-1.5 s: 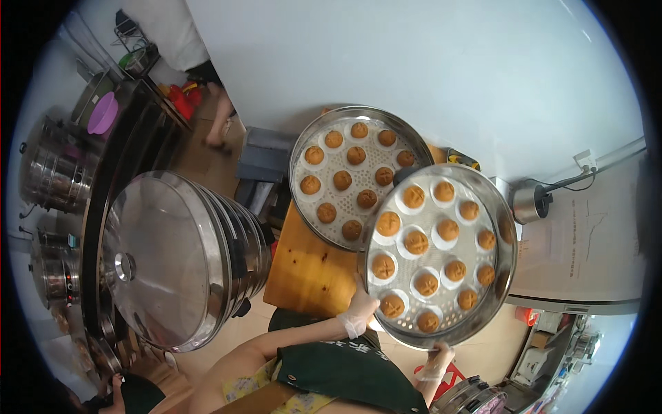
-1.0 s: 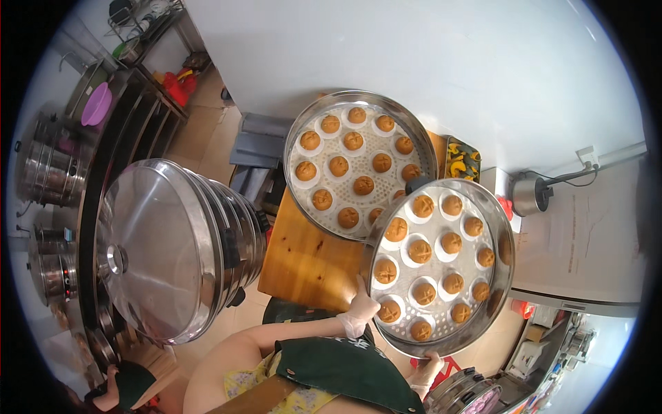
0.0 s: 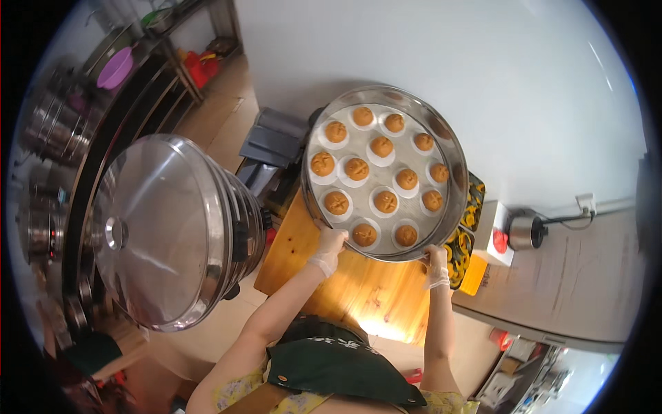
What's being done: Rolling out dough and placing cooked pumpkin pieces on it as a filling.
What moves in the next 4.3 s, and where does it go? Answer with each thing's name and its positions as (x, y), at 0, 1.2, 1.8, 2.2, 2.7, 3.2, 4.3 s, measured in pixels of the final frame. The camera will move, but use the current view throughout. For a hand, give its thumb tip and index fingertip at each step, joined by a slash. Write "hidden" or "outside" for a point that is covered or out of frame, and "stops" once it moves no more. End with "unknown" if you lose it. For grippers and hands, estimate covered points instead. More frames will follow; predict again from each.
round steamer tray of brown buns: (384, 173) (378, 168) (379, 160) (348, 190) stops
left hand: (345, 233)/(339, 226) (319, 190)/(298, 179) (333, 189)/(333, 180) (402, 267)/(408, 247) (423, 345)/(429, 333) (474, 344)/(476, 336) (490, 387)/(486, 392)
right hand: (426, 247)/(425, 251) (371, 327)/(371, 323) (371, 361)/(375, 358) (352, 393)/(350, 393) (376, 400)/(370, 400) (448, 397)/(445, 397) outside

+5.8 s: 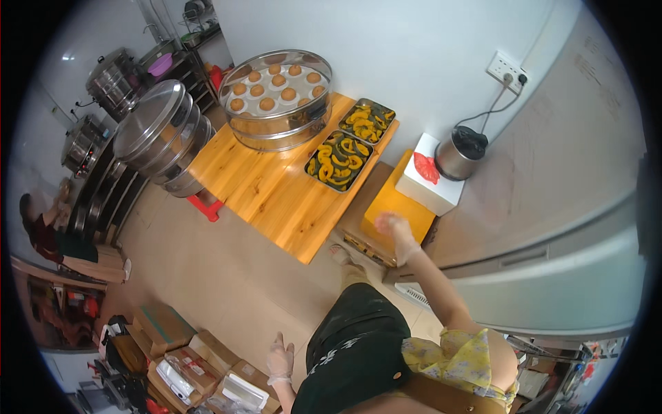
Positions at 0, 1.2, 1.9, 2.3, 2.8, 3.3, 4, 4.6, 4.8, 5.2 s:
rectangular metal tray of pumpkin slices: (367, 121) (383, 115) (260, 303) outside outside outside outside outside outside outside
left hand: (291, 346)/(278, 334) (311, 292)/(298, 288) (399, 368)/(399, 369) (432, 331)/(433, 328) (428, 282)/(423, 277) (511, 336)/(508, 333) (506, 398)/(505, 396) outside outside outside
right hand: (385, 218)/(381, 213) (405, 156)/(404, 160) (307, 270)/(295, 274) (314, 370)/(313, 379) outside outside outside outside outside outside

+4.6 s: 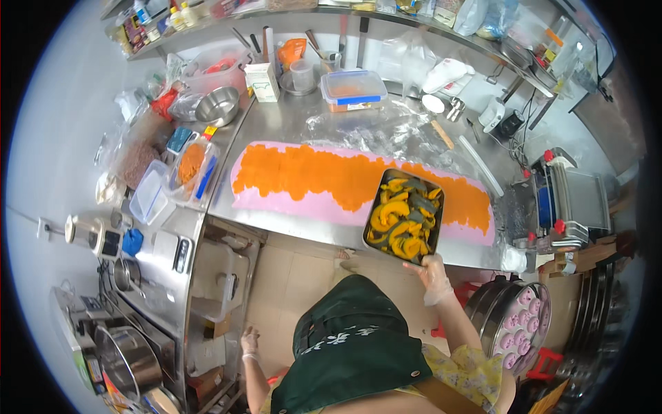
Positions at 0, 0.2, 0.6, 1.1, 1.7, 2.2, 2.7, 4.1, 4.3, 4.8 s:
rectangular metal tray of pumpkin slices: (404, 216) (398, 162) (392, 133) (390, 125) (390, 125) (390, 125) (390, 125) (390, 125) (391, 135) (395, 136)
clear lidded box with blue clips and orange contents: (354, 90) (354, 90) (354, 90) (357, 99) (272, 71) outside outside outside outside hidden
left hand: (254, 329)/(252, 326) (268, 299)/(266, 295) (266, 189)/(267, 184) (335, 112)/(328, 116) (224, 102)/(235, 105) outside outside (349, 144)/(347, 141) (357, 155)/(362, 148) (359, 149)/(365, 139)
right hand: (422, 263)/(414, 245) (409, 197)/(403, 187) (373, 155)/(373, 154) (390, 103)/(394, 107) (344, 94)/(348, 69) (363, 165)/(360, 150) (413, 162)/(411, 158) (428, 147)/(429, 146) (424, 164)/(420, 165) (448, 158)/(452, 153)

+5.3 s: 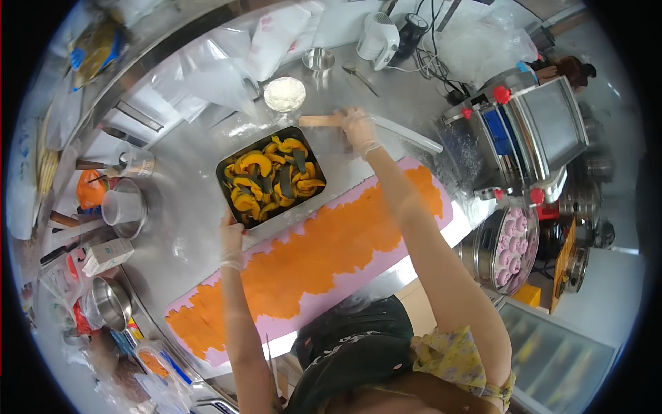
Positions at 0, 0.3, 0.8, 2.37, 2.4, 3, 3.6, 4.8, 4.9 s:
rectangular metal tray of pumpkin slices: (270, 177) (276, 175) (283, 171) stops
dough scraper with wooden handle: (322, 129) (335, 122) stops
white rolling pin: (405, 132) (400, 123) (384, 96) stops
cooked pumpkin slice: hidden hidden hidden (414, 199) (413, 199) (414, 193) (419, 183) (416, 190) (416, 190)
left hand: (240, 226)/(233, 201) (247, 224)/(238, 197) (278, 185)/(275, 176) (411, 205)/(400, 188) (410, 205)/(399, 188) (420, 200)/(403, 188) (422, 196)/(418, 179) (403, 199)/(410, 178) (396, 205)/(403, 181)
right hand: (351, 128)/(341, 114) (406, 131)/(403, 119) (325, 157)/(308, 156) (420, 195)/(424, 189) (418, 195)/(422, 189) (423, 212)/(426, 200) (429, 202)/(431, 192) (415, 210)/(421, 183) (408, 215)/(414, 188)

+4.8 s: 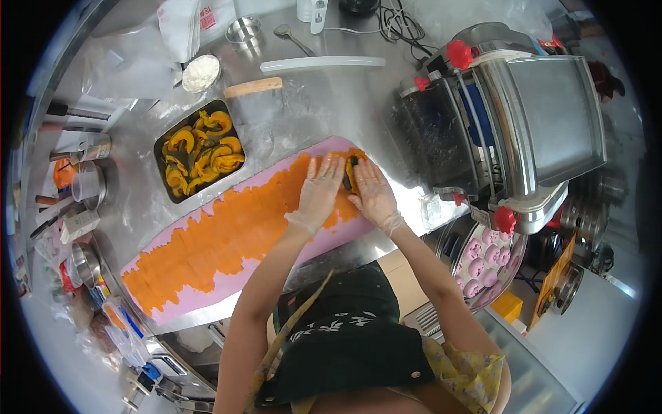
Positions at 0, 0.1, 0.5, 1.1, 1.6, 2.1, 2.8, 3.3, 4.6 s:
cooked pumpkin slice: hidden hidden hidden hidden hidden hidden (184, 146) (213, 198) (263, 216)
cooked pumpkin slice: hidden hidden hidden hidden hidden hidden (234, 133) (230, 143) (342, 171)
left hand: (330, 185)/(340, 160) (320, 191)/(330, 164) (296, 210)/(304, 181) (283, 229)/(283, 198) (273, 233)/(270, 202) (205, 160)/(201, 147) (182, 151)/(184, 141) (215, 197)/(215, 191) (269, 220)/(268, 215)
right hand: (349, 198)/(361, 167) (342, 202)/(353, 171) (356, 190)/(374, 159) (337, 216)/(350, 182) (332, 212)/(352, 181) (237, 151)/(227, 142) (238, 142)/(231, 141) (235, 142)/(225, 134) (329, 193)/(333, 172)

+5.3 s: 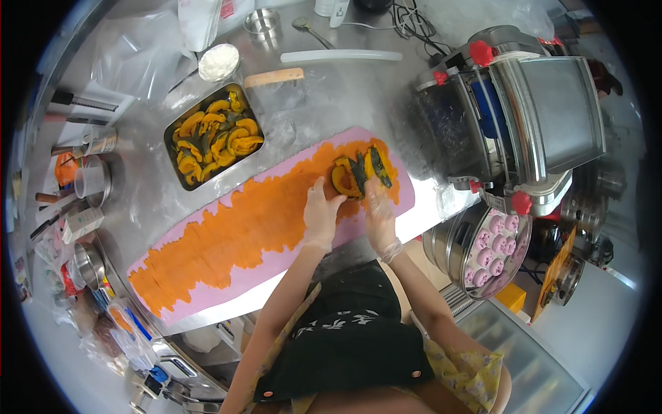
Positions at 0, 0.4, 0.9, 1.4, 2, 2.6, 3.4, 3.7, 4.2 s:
cooked pumpkin slice: hidden hidden hidden hidden hidden (239, 141) (265, 181) (312, 200) (316, 181)
cooked pumpkin slice: hidden hidden hidden hidden hidden (252, 139) (307, 179) (323, 186) (326, 181)
left hand: (341, 200)/(325, 183) (330, 201)/(335, 179) (336, 211)/(342, 188) (335, 179)/(339, 156) (241, 155)/(239, 144) (243, 144)/(238, 137) (259, 181)/(255, 166) (311, 200)/(303, 188) (324, 195)/(314, 176)
right hand: (372, 207)/(375, 181) (342, 216)/(342, 191) (352, 209)/(356, 181) (364, 216)/(363, 190) (297, 153)/(287, 141) (262, 140)/(257, 131) (303, 168)/(303, 162) (342, 181)/(333, 166) (328, 214)/(331, 189)

